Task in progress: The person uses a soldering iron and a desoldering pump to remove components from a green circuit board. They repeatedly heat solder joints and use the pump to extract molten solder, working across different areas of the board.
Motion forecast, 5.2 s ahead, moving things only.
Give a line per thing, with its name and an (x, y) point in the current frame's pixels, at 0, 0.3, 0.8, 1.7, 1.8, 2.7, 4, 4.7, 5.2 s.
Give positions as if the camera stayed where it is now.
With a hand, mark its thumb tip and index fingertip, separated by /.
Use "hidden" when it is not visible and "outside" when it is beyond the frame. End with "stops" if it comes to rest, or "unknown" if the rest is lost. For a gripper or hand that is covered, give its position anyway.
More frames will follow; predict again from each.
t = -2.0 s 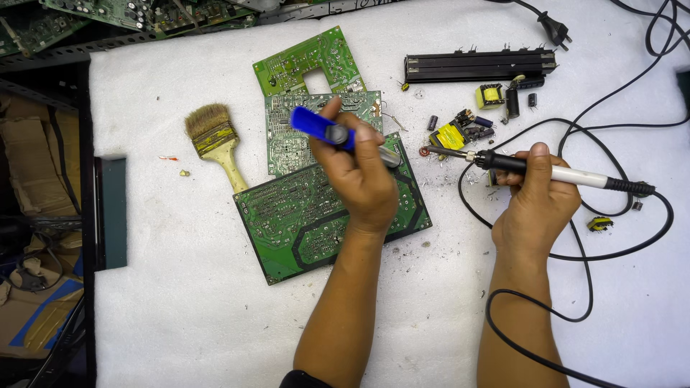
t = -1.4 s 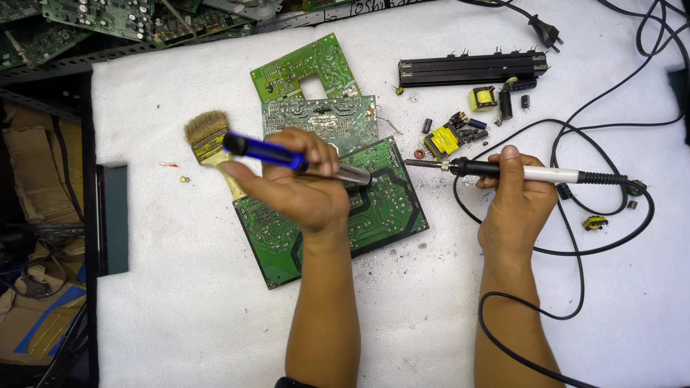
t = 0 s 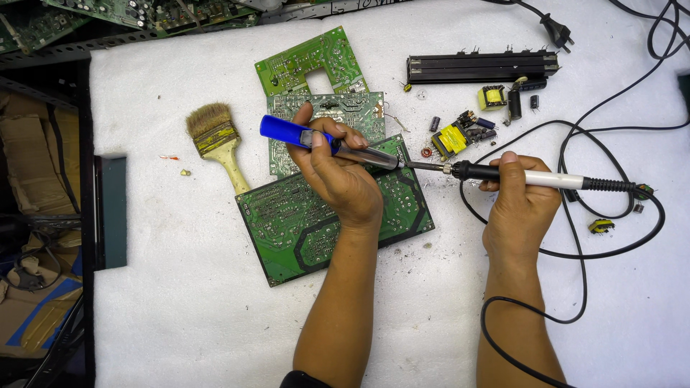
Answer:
blue and silver desoldering pump: (330, 145) (336, 145) (356, 141) (317, 150) (319, 149) (330, 144) (308, 159) (315, 132) (321, 131)
black and white soldering iron: (517, 176) (518, 176) (534, 175) (519, 174) (520, 174) (516, 174) (524, 176) (526, 191) (510, 200)
left hand: (318, 136)/(307, 111) (332, 137)/(316, 111) (372, 135)/(353, 105) (295, 137)/(287, 111) (299, 137)/(293, 111) (322, 135)/(310, 110) (262, 137)/(312, 132) (321, 120)/(296, 96) (330, 120)/(308, 96)
right hand: (510, 152)/(497, 164) (510, 152)/(497, 165) (535, 151)/(518, 163) (516, 149)/(498, 163) (515, 149)/(499, 163) (509, 149)/(496, 163) (521, 152)/(507, 164) (514, 165)/(503, 175) (496, 173)/(485, 180)

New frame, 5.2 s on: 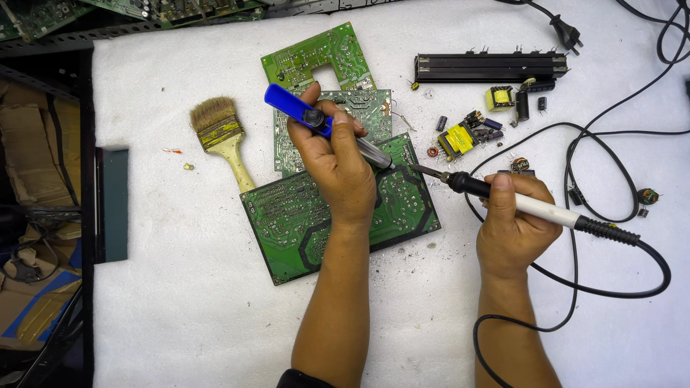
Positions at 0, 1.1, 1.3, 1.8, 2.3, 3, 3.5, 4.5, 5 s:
blue and silver desoldering pump: (329, 128) (353, 130) (357, 130) (375, 134) (305, 115) (325, 140) (334, 129) (346, 129) (345, 130)
black and white soldering iron: (517, 202) (514, 207) (519, 207) (540, 201) (536, 197) (533, 196) (531, 199) (525, 182) (522, 179)
left hand: (339, 117)/(316, 92) (363, 120)/(342, 94) (369, 121)/(348, 94) (389, 127)/(371, 99) (303, 111)/(276, 80) (275, 125)/(336, 136) (313, 118)/(318, 85) (323, 120)/(340, 94) (332, 121)/(341, 93)
right hand: (504, 174)/(492, 181) (500, 178)/(491, 186) (505, 178)/(495, 184) (532, 173)/(514, 183) (526, 171)/(512, 177) (522, 169)/(509, 175) (519, 171)/(508, 180) (522, 158)/(506, 168) (520, 155)/(505, 167)

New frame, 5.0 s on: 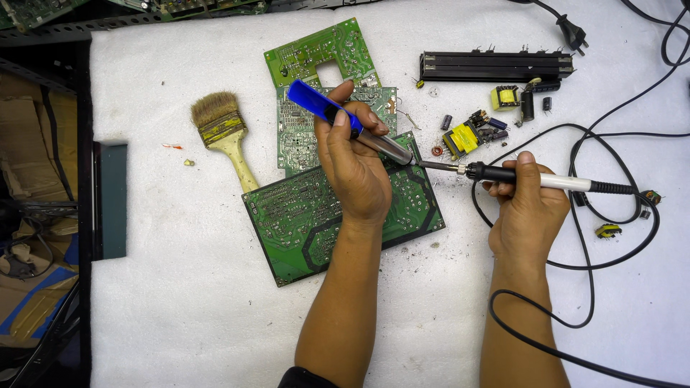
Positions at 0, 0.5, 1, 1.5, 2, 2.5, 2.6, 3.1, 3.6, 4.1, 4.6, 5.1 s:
blue and silver desoldering pump: (353, 126) (352, 125) (431, 125) (320, 147) (327, 135) (342, 126) (335, 124) (346, 153) stops
black and white soldering iron: (528, 179) (527, 178) (558, 179) (544, 181) (538, 184) (541, 188) (544, 194) (520, 200) (501, 205) (522, 215) (517, 213) (515, 215)
left hand: (339, 118)/(349, 89) (340, 117)/(348, 89) (450, 135)/(435, 100) (256, 130)/(328, 151) (302, 117)/(291, 85) (329, 117)/(325, 84) (349, 114)/(325, 86) (384, 150)/(368, 129) (380, 160)/(367, 131) (381, 155)/(365, 137) stops
right hand: (526, 154)/(511, 166) (526, 154)/(512, 167) (563, 155)/(540, 169) (546, 156)/(527, 169) (536, 158)/(517, 170) (538, 164)/(521, 172) (538, 170)/(526, 177) (498, 179)/(504, 180) (477, 179)/(481, 181) (498, 189)/(496, 200) (495, 189)/(495, 196) (492, 189)/(489, 199)

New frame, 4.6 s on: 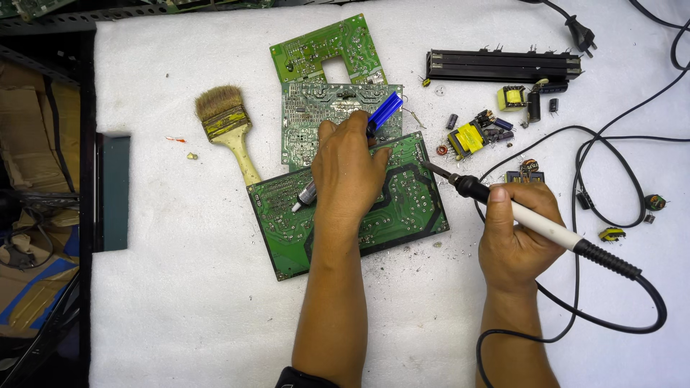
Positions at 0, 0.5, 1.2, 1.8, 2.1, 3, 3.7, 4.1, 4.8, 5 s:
black and white soldering iron: (522, 213) (519, 215) (520, 215) (539, 215) (523, 196) (524, 192) (542, 195) (543, 196) (531, 184) (532, 184)
right hand: (500, 189)/(499, 197) (497, 189)/(494, 199) (498, 188)/(495, 199) (518, 187)/(518, 198) (510, 172)/(507, 175) (513, 168)/(505, 174) (530, 170)/(514, 178) (529, 169)/(517, 175) (519, 160)/(509, 166) (523, 159)/(513, 165)

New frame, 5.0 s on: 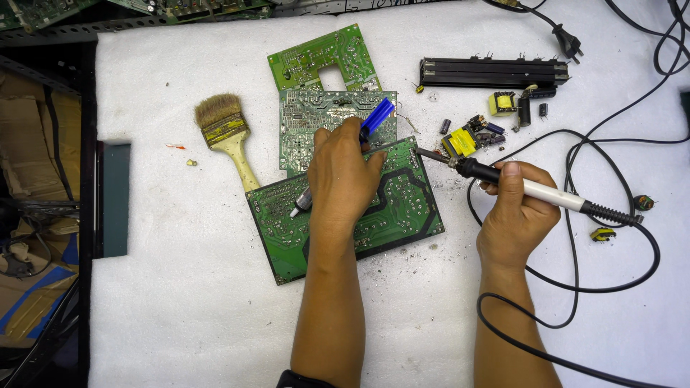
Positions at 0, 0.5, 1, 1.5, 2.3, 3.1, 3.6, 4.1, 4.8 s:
blue and silver desoldering pump: (344, 156) (329, 116) (344, 121) (346, 122) (329, 145) (299, 133) (354, 113) (362, 114) (342, 111)
left hand: (380, 159)/(364, 131) (338, 110)/(336, 76) (344, 113)/(331, 83) (346, 114)/(333, 83) (292, 139)/(356, 136) (271, 122)/(253, 78) (372, 109)/(352, 72) (378, 109)/(361, 73) (355, 105)/(335, 73)
right hand: (514, 163)/(505, 169) (514, 163)/(505, 166) (517, 158)/(506, 164) (515, 158)/(507, 165) (518, 158)/(502, 167) (514, 170)/(503, 177) (510, 176)/(499, 181) (509, 172)/(499, 178) (497, 164)/(491, 171)

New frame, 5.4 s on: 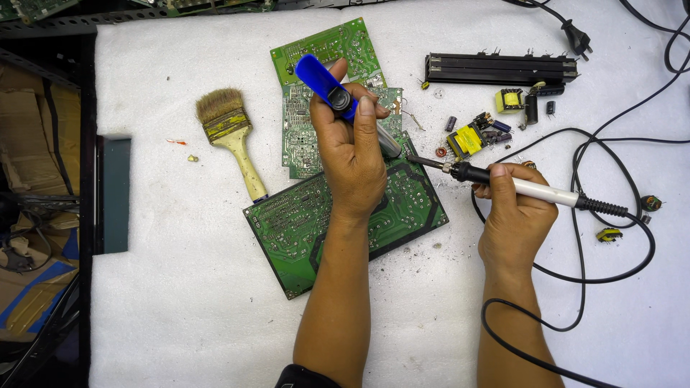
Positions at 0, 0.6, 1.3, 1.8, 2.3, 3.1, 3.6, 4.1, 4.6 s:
blue and silver desoldering pump: (348, 108) (342, 107) (365, 108) (315, 143) (301, 129) (225, 183) (263, 271) (256, 265) (257, 269)
black and white soldering iron: (517, 185) (509, 184) (525, 183) (515, 184) (516, 185) (474, 194) (500, 206) (493, 223) (508, 250)
large dark green circuit board: (345, 213) (344, 216) (349, 221) (349, 221) (349, 221) (349, 221) (363, 232) (348, 208) (346, 214)
left hand: (363, 102)/(342, 67) (357, 101)/(334, 66) (382, 106)/(365, 70) (250, 131)/(330, 135) (274, 112)/(244, 81) (262, 172)/(205, 141) (341, 304)/(277, 237) (315, 264)/(265, 234) (313, 268)/(269, 242)
right hand: (497, 165)/(497, 171) (490, 165)/(493, 169) (513, 161)/(507, 169) (501, 163)/(491, 169) (501, 166)/(492, 172) (454, 180)/(453, 184) (483, 186)/(478, 192) (476, 205)/(474, 204) (501, 231)/(492, 228)

